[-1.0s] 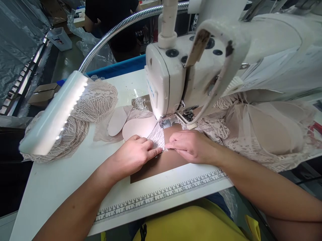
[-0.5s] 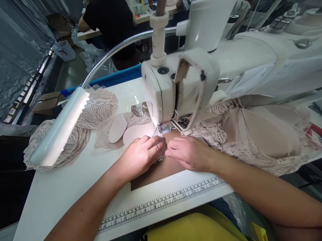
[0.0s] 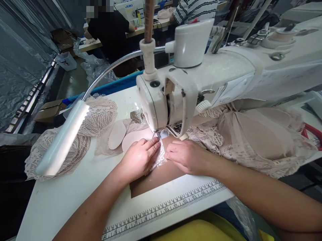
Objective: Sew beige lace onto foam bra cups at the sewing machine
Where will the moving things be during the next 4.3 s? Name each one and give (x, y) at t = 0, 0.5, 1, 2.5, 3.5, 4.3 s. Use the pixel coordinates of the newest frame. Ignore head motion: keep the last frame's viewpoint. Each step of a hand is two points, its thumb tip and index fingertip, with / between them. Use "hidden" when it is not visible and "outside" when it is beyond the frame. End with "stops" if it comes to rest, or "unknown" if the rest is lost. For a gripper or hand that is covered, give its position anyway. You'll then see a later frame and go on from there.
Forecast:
foam bra cup with beige lace: (145, 145) (143, 140) (139, 134) (150, 153) (147, 144) (149, 150)
left hand: (157, 154)/(161, 144) (152, 152)/(160, 143) (149, 146)/(157, 138) (160, 158)/(162, 145) (152, 154)/(147, 162) (155, 157)/(149, 167)
right hand: (172, 158)/(170, 160) (172, 150)/(164, 149) (172, 146)/(161, 143) (170, 146)/(163, 145) (171, 150)/(161, 148) (167, 152)/(167, 156)

